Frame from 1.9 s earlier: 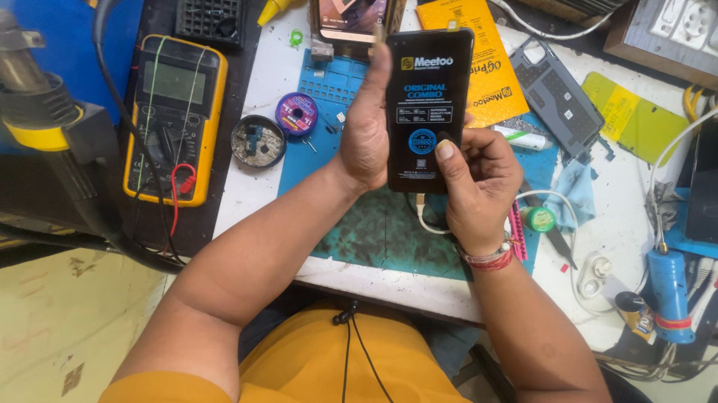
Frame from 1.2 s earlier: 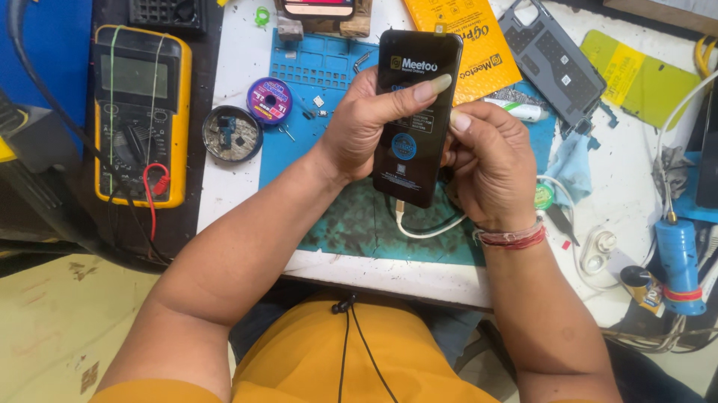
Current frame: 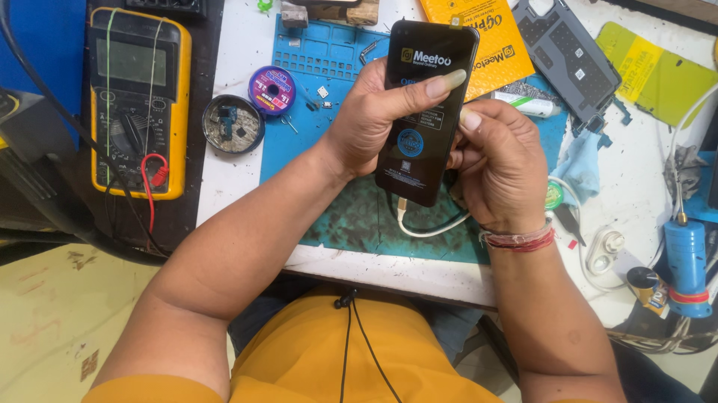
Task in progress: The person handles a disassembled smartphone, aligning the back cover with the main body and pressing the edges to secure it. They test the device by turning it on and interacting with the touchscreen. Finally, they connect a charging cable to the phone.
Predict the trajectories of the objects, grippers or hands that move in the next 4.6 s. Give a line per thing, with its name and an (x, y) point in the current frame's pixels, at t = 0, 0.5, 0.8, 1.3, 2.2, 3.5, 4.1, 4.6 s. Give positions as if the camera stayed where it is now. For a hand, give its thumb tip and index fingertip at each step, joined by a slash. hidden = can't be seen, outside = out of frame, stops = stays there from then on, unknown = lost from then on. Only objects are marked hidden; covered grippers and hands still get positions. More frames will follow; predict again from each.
black smartphone with open back: (426, 113) (426, 113) (425, 112) (442, 119) (381, 260) (384, 236) (382, 235) (378, 239)
white charging cable: (426, 234) (426, 233) (424, 232) (457, 238) (568, 231) stops
red precision screwdriver: hidden hidden hidden hidden hidden (439, 209) (420, 211) (380, 211)
left hand: (442, 82)/(459, 80) (445, 83)/(458, 81) (443, 83)/(455, 81) (390, 46)/(439, 53) (353, 270)/(330, 219) (368, 267)/(340, 189) stops
right hand: (475, 117)/(463, 117) (472, 117)/(464, 120) (472, 116)/(462, 118) (466, 143)/(475, 121) (477, 226)/(480, 220) (436, 213)/(487, 198) (416, 217)/(455, 204) (365, 214)/(369, 204)

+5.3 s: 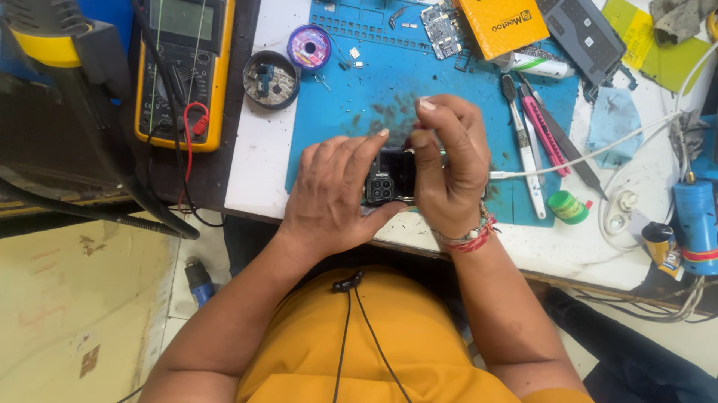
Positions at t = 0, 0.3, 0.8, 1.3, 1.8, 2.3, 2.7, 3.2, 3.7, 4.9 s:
black smartphone with open back: (414, 176) (416, 176) (413, 175) (416, 176) (419, 176) (422, 175) (422, 176) (421, 175) (425, 174) (431, 171)
red precision screwdriver: (418, 130) (418, 133) (414, 134) (420, 130) (423, 138) (407, 137) (398, 141) (381, 143) (384, 120) (390, 123)
left hand: (405, 210)/(383, 132) (405, 211)/(381, 131) (406, 212)/(379, 128) (407, 213)/(378, 127) (398, 194)/(377, 146) (387, 185)/(365, 145) (386, 186)/(364, 146) (383, 187)/(362, 146) (386, 185)/(363, 141) (393, 206)/(365, 141)
right hand: (419, 131)/(422, 105) (432, 131)/(428, 107) (432, 127)/(433, 99) (434, 130)/(434, 99) (437, 138)/(468, 107) (410, 141)/(431, 115) (392, 144)/(410, 135) (391, 145)/(385, 130) (375, 129)/(381, 95) (395, 125)/(393, 102)

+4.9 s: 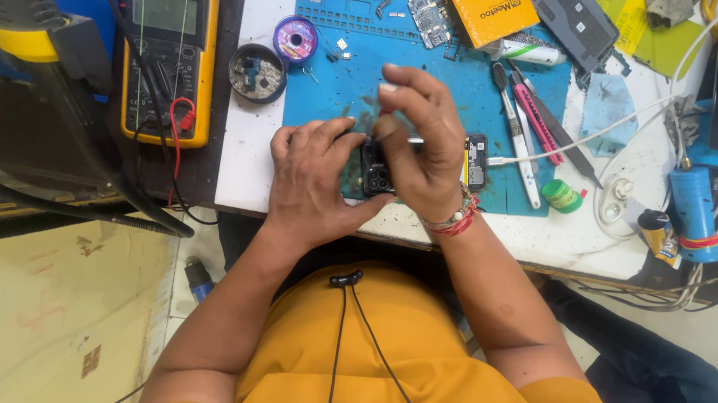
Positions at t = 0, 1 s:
right hand: (387, 117)/(384, 94) (402, 111)/(397, 84)

